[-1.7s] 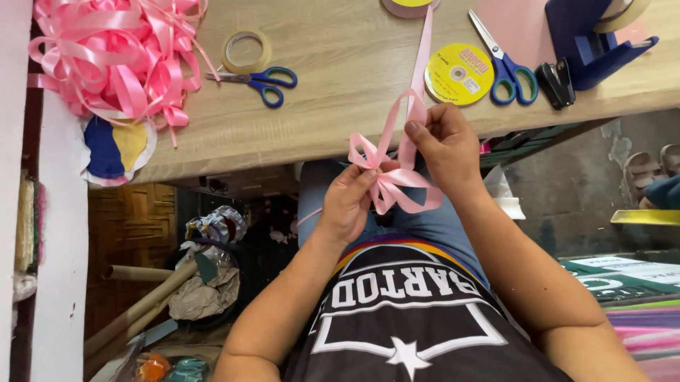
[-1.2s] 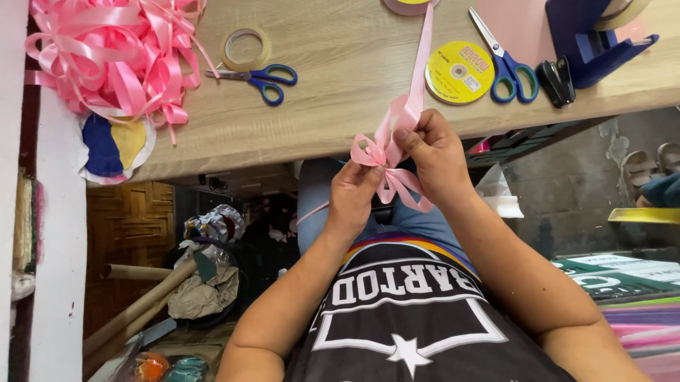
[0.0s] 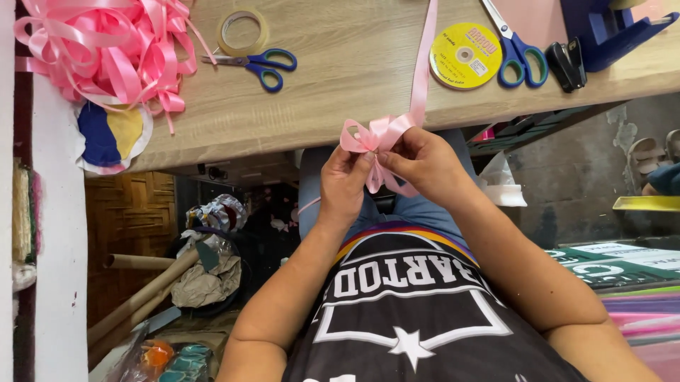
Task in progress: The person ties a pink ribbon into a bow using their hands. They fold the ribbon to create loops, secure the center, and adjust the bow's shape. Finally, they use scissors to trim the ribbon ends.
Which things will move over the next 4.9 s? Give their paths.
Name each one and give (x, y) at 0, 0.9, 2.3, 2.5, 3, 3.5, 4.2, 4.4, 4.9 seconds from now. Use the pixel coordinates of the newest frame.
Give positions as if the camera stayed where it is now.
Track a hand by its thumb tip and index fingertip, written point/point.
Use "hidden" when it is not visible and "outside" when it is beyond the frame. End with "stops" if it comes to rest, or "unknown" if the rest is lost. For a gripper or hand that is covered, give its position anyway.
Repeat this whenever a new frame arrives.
pink ribbon bow: (377, 149) (376, 140) (385, 148) (388, 148) (385, 150) (388, 149) stops
left hand: (369, 150)/(369, 148) (367, 150)/(359, 142) (385, 158)/(378, 143) (388, 158)/(383, 146) (382, 156)/(382, 151) (386, 159)/(384, 151) (385, 157)/(383, 154) (385, 157)/(382, 156) (391, 157)/(387, 155)
right hand: (378, 156)/(390, 156) (375, 153)/(386, 150) (390, 161)/(404, 152) (390, 162)/(403, 155) (390, 163)/(399, 157) (388, 164)/(402, 155) (393, 162)/(403, 155) (393, 160)/(402, 155) (397, 162)/(409, 156)

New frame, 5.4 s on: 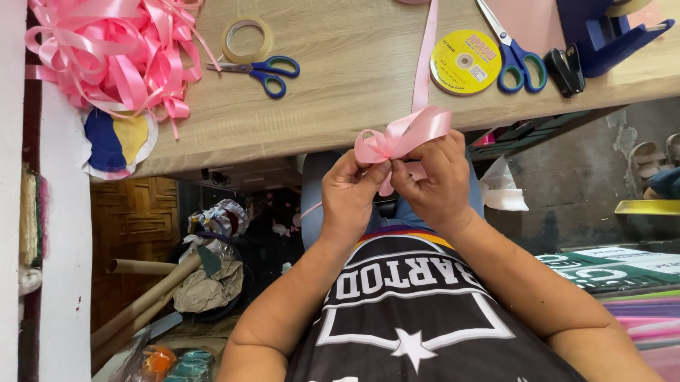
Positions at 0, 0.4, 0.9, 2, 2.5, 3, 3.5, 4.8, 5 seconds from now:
pink ribbon bow: (393, 145) (388, 147) (384, 149) (395, 152) (398, 170) (407, 183) (415, 185) (401, 150) (397, 148)
left hand: (390, 160)/(386, 158) (383, 158)/(375, 154) (372, 153)/(373, 158) (388, 163)/(381, 155) (387, 173)/(382, 168) (403, 180)/(402, 185) (408, 185)/(407, 184) (384, 143)/(381, 142) (380, 139)/(379, 139)
right hand: (392, 159)/(403, 160) (392, 167)/(400, 157) (417, 191)/(387, 161) (411, 183)/(402, 168) (487, 137)/(413, 151) (446, 209)/(445, 204) (408, 145)/(402, 136) (427, 188)/(427, 179) (423, 194)/(425, 187)

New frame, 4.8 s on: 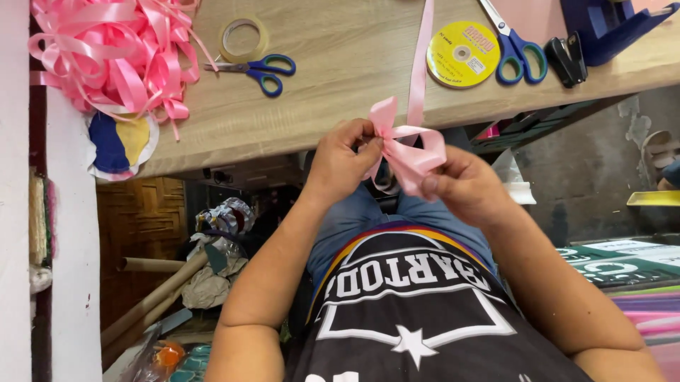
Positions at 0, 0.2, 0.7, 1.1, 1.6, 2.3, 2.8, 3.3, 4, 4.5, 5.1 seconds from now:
pink ribbon bow: (396, 146) (392, 145) (392, 154) (410, 175) (377, 142) (377, 143) (334, 125) (328, 144) (385, 161) (383, 166) (391, 154)
left hand: (380, 140)/(377, 139) (375, 136)/(374, 137) (381, 153)/(385, 151) (411, 171)/(414, 167) (365, 135)/(370, 131) (366, 143)/(366, 137) (321, 119)/(324, 119) (313, 142)/(321, 132) (365, 152)/(369, 145) (367, 156)/(371, 147) (381, 144)/(380, 148)
right hand: (421, 185)/(422, 175) (418, 191)/(420, 183) (439, 146)/(427, 146) (469, 106)/(434, 121) (409, 201)/(404, 182) (444, 187)/(440, 194) (449, 176)/(443, 176) (466, 183)/(449, 188) (415, 162)/(436, 155) (413, 152)/(408, 152) (412, 175)/(410, 176)

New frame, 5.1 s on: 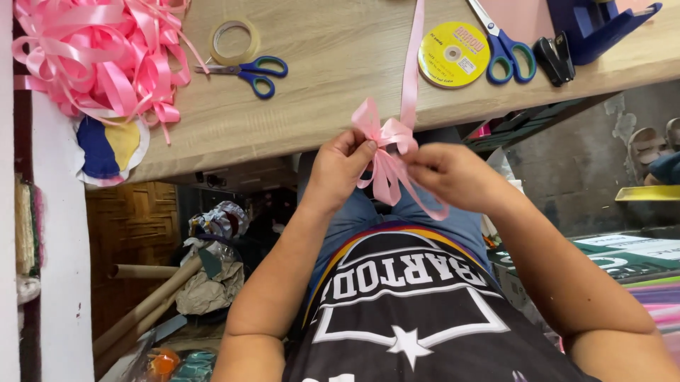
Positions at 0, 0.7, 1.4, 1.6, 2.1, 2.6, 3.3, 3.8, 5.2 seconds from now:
pink ribbon bow: (385, 153) (388, 158) (375, 156) (375, 155) (385, 156) (387, 149) (386, 139) (381, 135) (393, 145)
left hand: (374, 143)/(373, 147) (381, 152)/(379, 152) (362, 150)/(365, 144) (361, 149)/(364, 142) (380, 152)/(377, 154) (380, 145)/(380, 149) (375, 143)/(374, 149) (370, 140)/(373, 148) (387, 154)/(388, 155)
right hand: (406, 173)/(404, 175) (403, 158)/(396, 164) (445, 169)/(434, 152) (441, 170)/(429, 155) (386, 164)/(395, 149) (396, 155)/(398, 153) (391, 148)/(396, 142) (385, 150)/(390, 146) (395, 158)/(405, 150)

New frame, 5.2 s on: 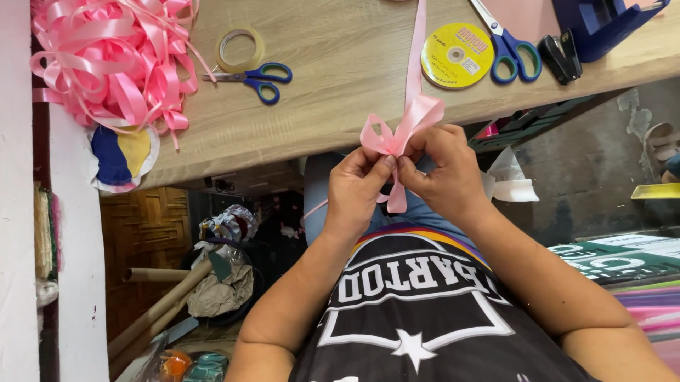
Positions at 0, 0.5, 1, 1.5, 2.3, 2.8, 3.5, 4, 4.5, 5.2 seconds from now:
pink ribbon bow: (396, 149) (394, 151) (395, 148) (395, 148) (385, 149) (385, 152) (391, 160) (388, 158) (379, 164) (379, 164)
left hand: (391, 157)/(392, 158) (388, 153)/(392, 157) (391, 155)/(391, 160) (392, 157)/(391, 164) (374, 153)/(380, 157) (379, 161)/(378, 164) (390, 166)/(386, 165) (383, 162)/(379, 156) (366, 158)/(365, 154) (365, 163)/(376, 153)
right hand: (399, 161)/(409, 153) (399, 161)/(403, 157) (395, 161)/(404, 157) (395, 154)/(404, 154) (411, 179)/(386, 158) (418, 179)/(388, 160) (411, 188)/(393, 169) (415, 180)/(399, 160) (450, 186)/(435, 155) (434, 167)/(403, 161)

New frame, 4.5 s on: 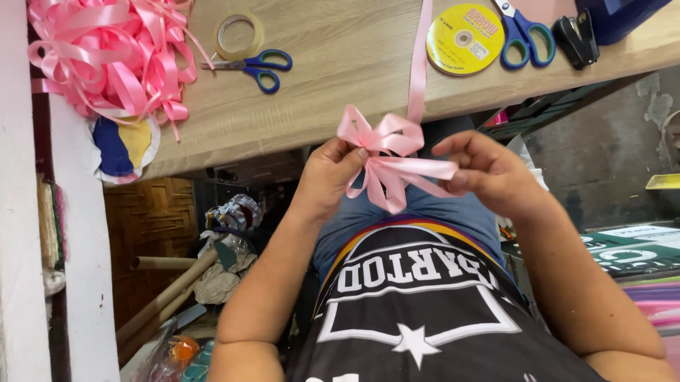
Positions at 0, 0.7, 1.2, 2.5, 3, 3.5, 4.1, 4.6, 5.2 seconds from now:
pink ribbon bow: (380, 156) (381, 156) (382, 170) (290, 100) (264, 56) (250, 23) (240, 9) (213, 3) (202, 21)
large blue-handled scissors: (513, 19) (513, 19) (513, 19) (513, 19) (513, 19) (509, 7) (368, 129) (305, 113) (296, 115)
left hand: (367, 150)/(366, 146) (365, 156)/(377, 145) (370, 168)/(377, 160) (279, 96)/(280, 91) (252, 52)/(247, 56) (223, 15)/(221, 29) outside/(200, 2) outside/(183, 21) (173, 20)/(170, 30)
right hand: (453, 180)/(439, 147) (437, 159)/(406, 153) (457, 117)/(390, 105) (436, 116)/(444, 111) (503, 55)/(525, 35) (514, 40)/(543, 26) (411, 155)/(376, 168) (329, 131)/(299, 159) (318, 132)/(284, 165)

